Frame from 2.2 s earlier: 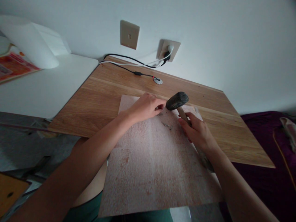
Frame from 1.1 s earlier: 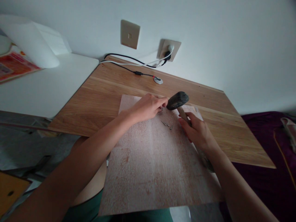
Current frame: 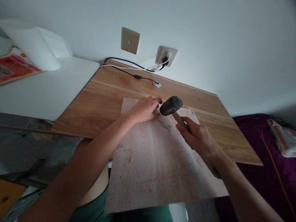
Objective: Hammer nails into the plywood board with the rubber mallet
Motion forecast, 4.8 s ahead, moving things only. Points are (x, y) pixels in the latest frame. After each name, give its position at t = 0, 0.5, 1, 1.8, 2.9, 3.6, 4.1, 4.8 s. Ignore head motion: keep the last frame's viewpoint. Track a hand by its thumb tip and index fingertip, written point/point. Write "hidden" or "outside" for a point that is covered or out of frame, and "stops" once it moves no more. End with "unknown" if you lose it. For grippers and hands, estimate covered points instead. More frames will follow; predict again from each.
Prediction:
black rubber mallet: (177, 117) (181, 118) (181, 117) (182, 117) (185, 116) (189, 125) (183, 130) (176, 132)
plywood board: (160, 149) (160, 149) (160, 149) (160, 149) (160, 149) (160, 151) (154, 158) (143, 159)
left hand: (157, 113)/(160, 106) (159, 112)/(159, 113) (160, 111)/(161, 115) (159, 113)/(160, 113) (159, 112)/(160, 114) (160, 114)/(158, 110) (152, 117)/(151, 112) (145, 125)/(146, 123)
right hand: (177, 124)/(177, 125) (180, 126)/(180, 128) (178, 124)/(179, 126) (181, 125)/(181, 127) (184, 124)/(182, 125) (190, 131)/(187, 132) (183, 137)/(178, 136) (175, 140)/(171, 140)

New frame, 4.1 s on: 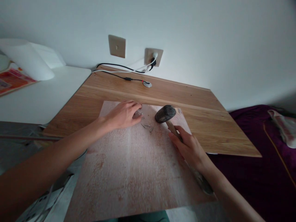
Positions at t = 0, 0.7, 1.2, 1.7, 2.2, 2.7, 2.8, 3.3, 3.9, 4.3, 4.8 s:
black rubber mallet: (170, 125) (163, 127) (163, 127) (163, 127) (164, 127) (163, 126) (164, 126) (156, 121) stops
plywood board: (141, 154) (128, 156) stops
small metal nail: hidden (143, 133) (143, 123) (143, 113) (141, 113) (142, 114) stops
left hand: (140, 115)/(140, 111) (133, 124)/(135, 121) (136, 121)/(135, 123) (141, 114)/(144, 115) (140, 115)/(140, 115) (140, 116)/(140, 117) (140, 116)/(143, 115) (138, 116)/(144, 107) (138, 116)/(145, 108) (139, 117)/(143, 106) (139, 116)/(143, 102)
right hand: (169, 133)/(168, 132) (160, 136)/(160, 137) (161, 135)/(160, 137) (161, 134)/(160, 137) (161, 133)/(160, 137) (161, 134)/(160, 137) (161, 133)/(161, 137) (157, 129)/(157, 133) (157, 128)/(158, 131) stops

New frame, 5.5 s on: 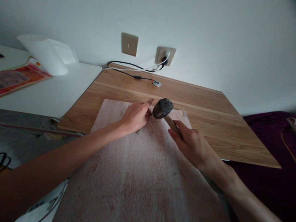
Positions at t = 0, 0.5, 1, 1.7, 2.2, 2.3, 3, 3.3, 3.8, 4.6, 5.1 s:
black rubber mallet: (169, 120) (171, 119) (169, 121) (167, 121) (168, 118) (165, 120) (184, 132) (185, 134) (185, 132) stops
small metal nail: hidden hidden hidden hidden (151, 134) (151, 134) (151, 134) (151, 134) (152, 133) (160, 121) (164, 114)
left hand: (148, 114)/(154, 99) (149, 115)/(155, 101) (148, 114)/(155, 102) (147, 114)/(156, 103) (138, 119)/(138, 121) (135, 128)/(136, 130) (139, 132)/(138, 138) (145, 133)/(148, 137) (147, 132)/(148, 137) (154, 127)/(156, 130) (160, 113)/(161, 116)
right hand: (171, 130)/(170, 132) (171, 129)/(170, 132) (169, 130)/(169, 134) (168, 131)/(169, 135) (167, 127)/(166, 129) (166, 128)/(165, 131) (184, 141)/(181, 140) (182, 147)/(182, 140) (179, 136)/(179, 137) (177, 132)/(186, 140) (178, 132)/(187, 139)

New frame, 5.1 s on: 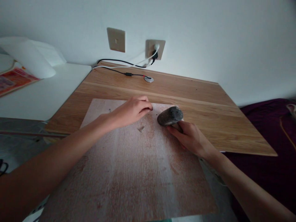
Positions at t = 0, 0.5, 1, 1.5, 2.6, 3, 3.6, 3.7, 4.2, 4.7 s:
black rubber mallet: (175, 124) (174, 124) (175, 124) (174, 124) (175, 124) (175, 124) (174, 124) (173, 121) (170, 113) (168, 111)
left hand: (149, 109)/(151, 112) (145, 114)/(145, 117) (145, 111)/(148, 111) (146, 112)/(147, 113) (148, 113)/(147, 117) (147, 113)/(147, 115) (146, 113)/(151, 108) (146, 113)/(152, 107) (147, 114)/(151, 104) (146, 113)/(152, 104)
right hand: (167, 127)/(177, 134) (168, 126)/(177, 133) (169, 127)/(177, 133) (169, 127)/(179, 134) (168, 127)/(178, 134) (168, 127)/(176, 134) (168, 127)/(179, 133) (169, 124)/(179, 130) (165, 117)/(171, 120) (164, 115)/(170, 120)

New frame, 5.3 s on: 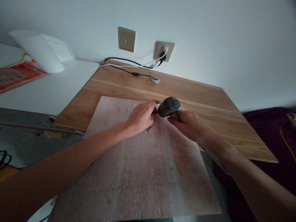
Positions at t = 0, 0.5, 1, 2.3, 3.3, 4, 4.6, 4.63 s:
black rubber mallet: (174, 115) (174, 115) (175, 116) (189, 124) stops
small metal nail: hidden hidden hidden (157, 114) (168, 111) (167, 111) (165, 113) (165, 113)
left hand: (151, 113)/(160, 104) (151, 113)/(160, 107) (152, 112)/(158, 104) (138, 122)/(142, 124) (161, 112)/(168, 115) (161, 112)/(169, 115) (164, 115)/(162, 114) (163, 115)/(162, 114)
right hand: (171, 118)/(177, 122) (171, 118)/(176, 124) (171, 118)/(176, 124) (183, 126)/(187, 133) (184, 126)/(182, 131) (185, 126)/(183, 130) (184, 126)/(184, 133) (184, 126)/(184, 133)

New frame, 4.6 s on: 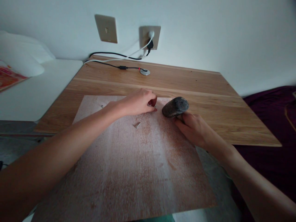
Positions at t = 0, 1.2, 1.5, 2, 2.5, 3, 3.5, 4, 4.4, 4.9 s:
black rubber mallet: (179, 115) (179, 116) (180, 116) (176, 112) (179, 107) (171, 108) (175, 105) stops
right hand: (175, 119)/(176, 125) (175, 118)/(180, 125) (175, 118)/(179, 125) (172, 115)/(180, 121) (172, 111)/(180, 117) (166, 112)/(173, 117) (170, 109)/(176, 115) stops

